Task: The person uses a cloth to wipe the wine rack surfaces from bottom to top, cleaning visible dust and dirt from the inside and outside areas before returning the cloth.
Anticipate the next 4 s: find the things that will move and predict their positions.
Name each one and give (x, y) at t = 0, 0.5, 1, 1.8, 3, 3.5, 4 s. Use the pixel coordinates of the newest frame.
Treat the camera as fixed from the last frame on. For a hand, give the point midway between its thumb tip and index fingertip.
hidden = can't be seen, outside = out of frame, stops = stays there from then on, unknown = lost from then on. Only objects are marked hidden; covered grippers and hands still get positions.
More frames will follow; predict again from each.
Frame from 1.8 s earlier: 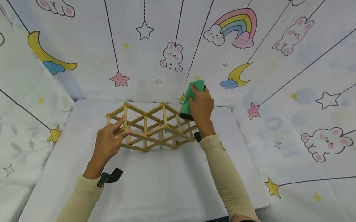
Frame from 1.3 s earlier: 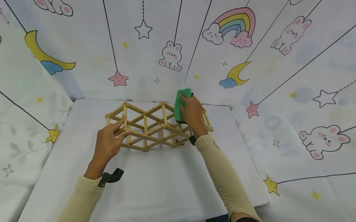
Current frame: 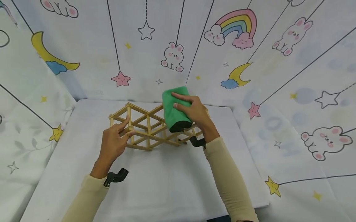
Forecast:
green cleaning cloth: (176, 109) (167, 101) (200, 91) (188, 125) (178, 107) (151, 105) (152, 109)
right hand: (174, 102) (163, 94) (201, 85) (187, 122) (180, 95) (149, 99) (150, 101)

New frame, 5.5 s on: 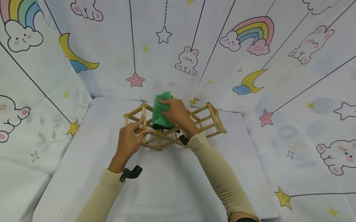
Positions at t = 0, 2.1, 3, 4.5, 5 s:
green cleaning cloth: (163, 111) (157, 143) (175, 104) (173, 100) (157, 104)
right hand: (159, 108) (158, 134) (173, 98) (172, 90) (156, 99)

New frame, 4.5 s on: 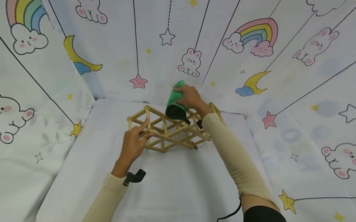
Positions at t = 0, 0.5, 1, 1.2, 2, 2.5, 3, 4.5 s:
green cleaning cloth: (176, 101) (160, 105) (157, 109) (158, 119) (174, 124) (176, 145) (171, 145) (133, 170)
left hand: (152, 127) (152, 128) (152, 129) (152, 129) (147, 116) (156, 112) stops
right hand: (175, 92) (159, 101) (155, 110) (157, 120) (168, 117) (169, 134) (168, 134) (128, 153)

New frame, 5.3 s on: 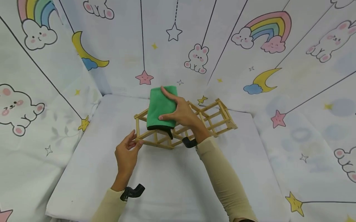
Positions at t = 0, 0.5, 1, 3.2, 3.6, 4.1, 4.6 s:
green cleaning cloth: (162, 109) (159, 109) (156, 109) hidden (144, 103) (166, 98) (173, 102)
right hand: (160, 103) (157, 98) (153, 98) unknown

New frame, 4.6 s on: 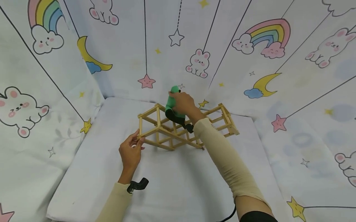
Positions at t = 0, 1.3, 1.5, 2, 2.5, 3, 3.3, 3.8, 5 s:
green cleaning cloth: (175, 105) (232, 126) (231, 130) (242, 123) (236, 125) (226, 146) (223, 126) (202, 113) (222, 105)
wooden lattice wine rack: (186, 128) (187, 124) (188, 123) (191, 124) (193, 126) (192, 132) (193, 132) (192, 132) (185, 125)
left hand: (143, 134) (161, 117) (161, 110) (172, 111) (190, 121) (179, 115) (185, 131) (195, 148) (175, 137)
right hand: (170, 97) (236, 119) (234, 122) (246, 115) (239, 118) (226, 138) (225, 118) (201, 105) (225, 97)

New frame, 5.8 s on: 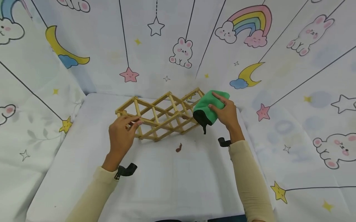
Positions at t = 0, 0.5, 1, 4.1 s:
green cleaning cloth: (210, 108) (230, 117) (212, 143) hidden
left hand: (142, 119) (137, 105) (138, 103) (139, 103)
right hand: (212, 99) (229, 109) (216, 131) unknown

